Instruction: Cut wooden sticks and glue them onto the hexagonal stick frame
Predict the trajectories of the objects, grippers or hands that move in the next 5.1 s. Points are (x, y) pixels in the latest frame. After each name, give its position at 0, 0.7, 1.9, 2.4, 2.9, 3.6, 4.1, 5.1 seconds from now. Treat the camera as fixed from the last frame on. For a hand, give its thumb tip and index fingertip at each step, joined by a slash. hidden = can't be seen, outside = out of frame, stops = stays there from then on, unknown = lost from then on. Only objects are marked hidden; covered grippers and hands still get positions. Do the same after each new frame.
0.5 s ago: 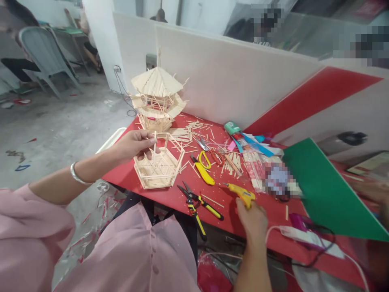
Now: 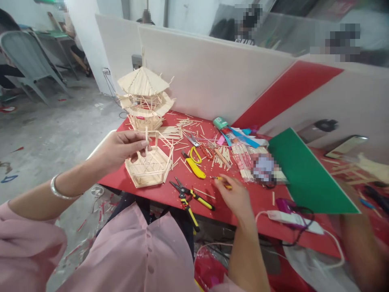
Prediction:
yellow hot glue gun: (225, 183) hidden (231, 189) stops
black and yellow cutting pliers: (187, 197) (187, 197) (212, 217) (201, 204) (200, 205) (193, 211) (195, 193) (181, 180)
short wooden stick: (146, 140) (158, 141) (186, 186) (188, 187) (187, 192) (180, 197) (181, 192) (143, 154)
left hand: (150, 144)/(148, 147) (157, 146)/(161, 146) (184, 186)/(188, 189) (187, 188)/(185, 198) (187, 192)/(185, 202) (181, 195)/(180, 205) (180, 195)/(181, 199) (144, 152)/(144, 154)
right hand: (218, 181)/(219, 177) (197, 153)/(201, 146) (207, 227)/(202, 206) (202, 219)/(200, 195) (200, 218)/(196, 209) (198, 224)/(193, 211) (196, 204)/(202, 193) (183, 190)/(186, 181)

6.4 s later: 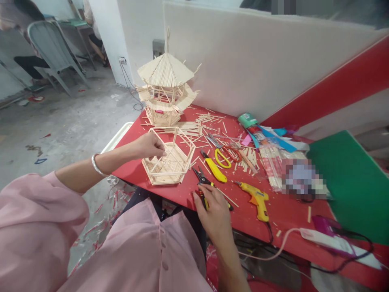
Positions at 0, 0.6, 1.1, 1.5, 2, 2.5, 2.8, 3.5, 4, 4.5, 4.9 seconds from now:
short wooden stick: (163, 155) (164, 155) (163, 156) (163, 155) (163, 155) (162, 144) (153, 136) hidden hidden hidden hidden
left hand: (164, 155)/(162, 158) (164, 155)/(161, 158) (164, 155)/(161, 157) (163, 155)/(162, 157) (163, 155)/(162, 157) (164, 143)/(158, 151) (156, 134)/(151, 141) (125, 138)/(133, 135) (139, 156)/(146, 155) stops
right hand: (196, 193)/(197, 186) (195, 195)/(195, 188) (195, 197)/(194, 191) (194, 198)/(194, 191) (193, 199)/(193, 192) (195, 199)/(195, 192) (208, 189)/(205, 187) (196, 176)/(192, 170) (208, 197)/(207, 194) (206, 192)/(204, 191) (213, 170)/(211, 171)

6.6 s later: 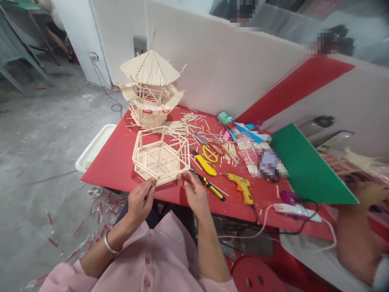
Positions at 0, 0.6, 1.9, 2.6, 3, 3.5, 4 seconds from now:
short wooden stick: hidden hidden (187, 196) (191, 194) (201, 192) (202, 191) (202, 204)
long wooden stick: hidden hidden hidden hidden (196, 153) (205, 186) (219, 188)
left hand: (152, 188)/(155, 181) (172, 199)/(174, 201) (188, 194)/(191, 195) (191, 194)/(195, 198) (203, 193)/(202, 198) (209, 197)/(205, 192) (210, 207)/(201, 210)
right hand: (186, 182)/(184, 171) (197, 185)/(194, 180) (199, 161)/(195, 159) (179, 139)/(181, 139) (197, 137)/(198, 142) (210, 173)/(209, 175) (206, 199)/(200, 195)

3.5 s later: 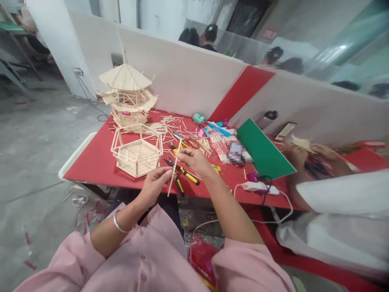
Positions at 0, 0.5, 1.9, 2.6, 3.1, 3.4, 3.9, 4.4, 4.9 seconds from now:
short wooden stick: (171, 170) (169, 177) (137, 109) (176, 109) (186, 117) (181, 114) (170, 112) (166, 110) (168, 108)
long wooden stick: (174, 167) (181, 163) (167, 139) hidden hidden hidden hidden hidden hidden
left hand: (175, 172)/(175, 172) (173, 176)/(170, 184) (137, 109)/(137, 112) (174, 113)/(171, 118) (182, 116)/(180, 121) (180, 115)/(174, 122) (165, 114)/(164, 120) (166, 112)/(162, 117) (167, 110)/(169, 112)
right hand: (176, 155)/(178, 158) (171, 172)/(170, 174) (170, 141)/(167, 140) (183, 110)/(182, 114) (192, 117)/(191, 120) (185, 117)/(182, 116) (174, 115)/(171, 117) (169, 113)/(169, 118) (161, 134)/(163, 136)

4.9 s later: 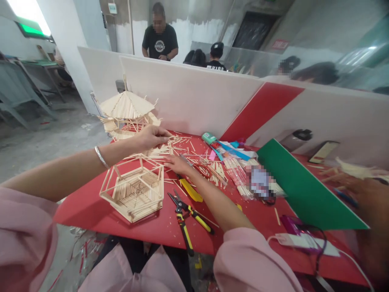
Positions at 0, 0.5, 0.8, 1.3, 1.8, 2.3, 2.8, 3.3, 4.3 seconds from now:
black and yellow cutting pliers: (182, 209) (182, 209) (186, 229) (184, 218) (190, 218) (202, 216) (194, 224) (191, 227) (180, 230)
short wooden stick: (171, 137) (165, 137) (173, 206) (129, 174) (137, 183) stops
left hand: (169, 140)/(172, 141) (164, 142)/(163, 147) (175, 213)/(177, 214) (133, 177)/(124, 189) (137, 185)/(129, 197) (138, 186)/(129, 197) (139, 184)/(130, 197) stops
right hand: (165, 161)/(167, 162) (192, 183)/(194, 183) (179, 245)/(190, 210) (197, 246)/(193, 210) (199, 240)/(199, 205) (192, 247)/(191, 227) (187, 259)/(184, 234) (185, 261)/(181, 237) (179, 273)/(172, 240)

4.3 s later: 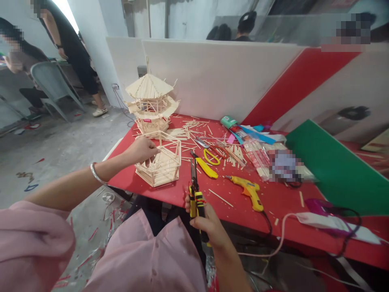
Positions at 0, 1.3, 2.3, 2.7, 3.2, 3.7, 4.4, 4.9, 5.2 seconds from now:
black and yellow cutting pliers: (195, 194) (194, 210) (188, 237) (186, 247) (189, 222) (197, 189) (193, 183) stops
short wooden stick: (158, 150) (193, 186) (192, 218) (188, 232) (160, 203) (146, 155) (155, 150) (155, 141) (156, 146)
left hand: (161, 152)/(153, 161) (192, 189)/(181, 198) (190, 219)/(183, 230) (180, 236)/(178, 251) (161, 208)/(161, 216) (151, 160)/(148, 164) (156, 153)/(153, 158) (153, 144)/(156, 145) (157, 148)/(160, 147)
right hand: (193, 222)/(187, 200) (187, 243)/(183, 214) unknown

